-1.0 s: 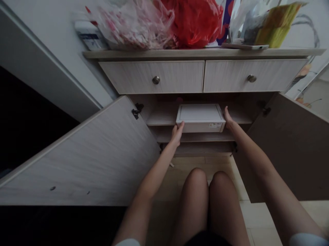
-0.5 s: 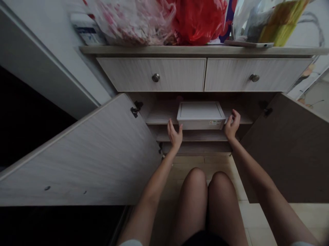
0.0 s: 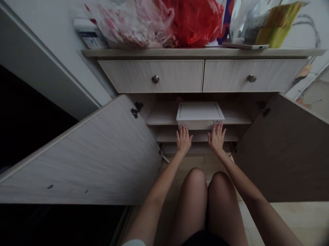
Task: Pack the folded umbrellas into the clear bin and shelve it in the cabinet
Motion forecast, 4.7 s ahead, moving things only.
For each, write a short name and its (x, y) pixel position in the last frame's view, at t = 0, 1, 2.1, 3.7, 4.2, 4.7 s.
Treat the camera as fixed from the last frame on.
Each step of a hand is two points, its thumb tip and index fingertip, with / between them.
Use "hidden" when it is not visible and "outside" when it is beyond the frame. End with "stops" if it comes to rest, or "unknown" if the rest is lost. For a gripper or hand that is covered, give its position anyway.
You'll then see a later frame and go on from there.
white plastic drawer case: (200, 116) (200, 109) (199, 106) stops
left wooden cabinet door: (98, 161) (98, 161) (98, 161) (98, 161) (100, 159) (144, 150)
right wooden cabinet door: (288, 152) (288, 152) (288, 152) (288, 152) (288, 152) (271, 146)
left hand: (192, 135)/(186, 126) (197, 125)/(189, 115) (197, 117)/(190, 109) unknown
right hand: (209, 134)/(215, 123) (203, 122)/(208, 113) (201, 114)/(208, 108) unknown

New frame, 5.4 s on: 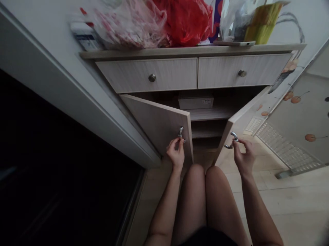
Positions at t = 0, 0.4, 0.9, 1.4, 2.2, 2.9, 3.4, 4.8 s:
left wooden cabinet door: (163, 130) (165, 125) (164, 123) (164, 121) (164, 123) (164, 123) (164, 123) (99, 157)
right wooden cabinet door: (240, 124) (231, 120) (230, 117) (231, 116) (230, 118) (230, 118) (230, 118) hidden
left hand: (181, 140)/(181, 139) (189, 128)/(189, 129) (193, 119)/(192, 120) (193, 115)/(192, 115) (189, 114)/(186, 108) (189, 117)/(190, 114) (193, 117)/(193, 116) (82, 198)/(46, 199)
right hand: (235, 142)/(235, 141) (211, 123)/(212, 125) (204, 113)/(205, 116) (203, 109)/(204, 112) (205, 110)/(209, 102) (209, 116)/(208, 111) (203, 111)/(202, 114) unknown

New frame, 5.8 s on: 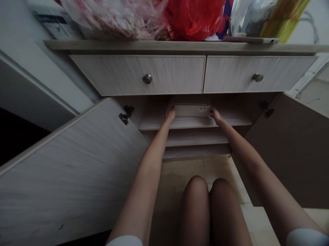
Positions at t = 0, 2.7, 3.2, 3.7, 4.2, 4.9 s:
white plastic drawer case: (192, 109) (170, 116) stops
blue plaid folded umbrella: hidden (202, 111) (208, 101) hidden hidden (238, 113)
left hand: (174, 104)/(174, 100) (166, 115)/(163, 110) (166, 115)/(163, 110) (166, 115)/(162, 110) (167, 115)/(163, 109) (143, 144)/(132, 133)
right hand: (210, 106)/(207, 105) (202, 108)/(204, 107) (215, 106)/(212, 91) unknown

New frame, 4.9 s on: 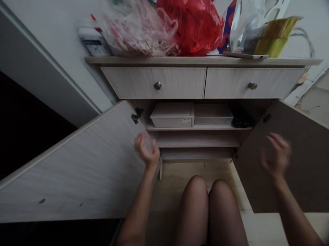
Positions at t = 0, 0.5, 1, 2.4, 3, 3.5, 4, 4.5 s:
left wooden cabinet door: (93, 171) (115, 166) (134, 162) (168, 132) stops
right wooden cabinet door: (290, 159) (282, 158) (276, 157) (237, 132) stops

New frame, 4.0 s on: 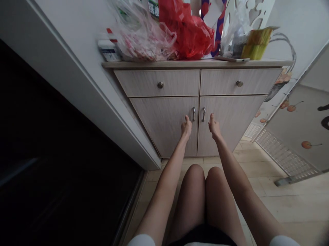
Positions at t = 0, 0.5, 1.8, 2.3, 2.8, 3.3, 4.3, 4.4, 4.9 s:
clear plastic bin: (209, 112) (209, 112) (209, 112) (209, 112) (209, 112) (210, 112) (209, 148) (209, 149) (207, 159)
left wooden cabinet door: (168, 126) (168, 126) (128, 153) (110, 155) stops
right wooden cabinet door: (229, 124) (228, 125) (270, 146) (274, 145) (280, 145) stops
left hand: (186, 115)/(191, 127) (194, 116)/(196, 118) (89, 184)/(112, 167) (83, 174)/(107, 153) (190, 117)/(189, 115) (197, 114)/(198, 116) (185, 160)/(191, 159) (184, 162)/(190, 161) (183, 163)/(183, 157)
right hand: (211, 115)/(209, 125) (205, 113)/(202, 117) (325, 168)/(288, 153) unknown

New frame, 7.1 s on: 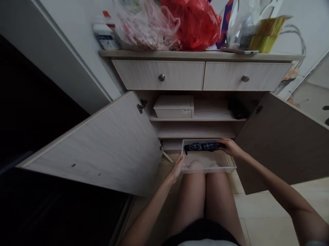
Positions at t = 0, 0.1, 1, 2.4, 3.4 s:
dark plaid folded umbrella: (236, 109) (236, 109) (236, 108) (207, 152) (207, 154)
right hand: (220, 148)/(215, 143) (220, 149)/(215, 144) (233, 115)/(235, 113) (225, 153)/(222, 150) (241, 116)/(244, 111)

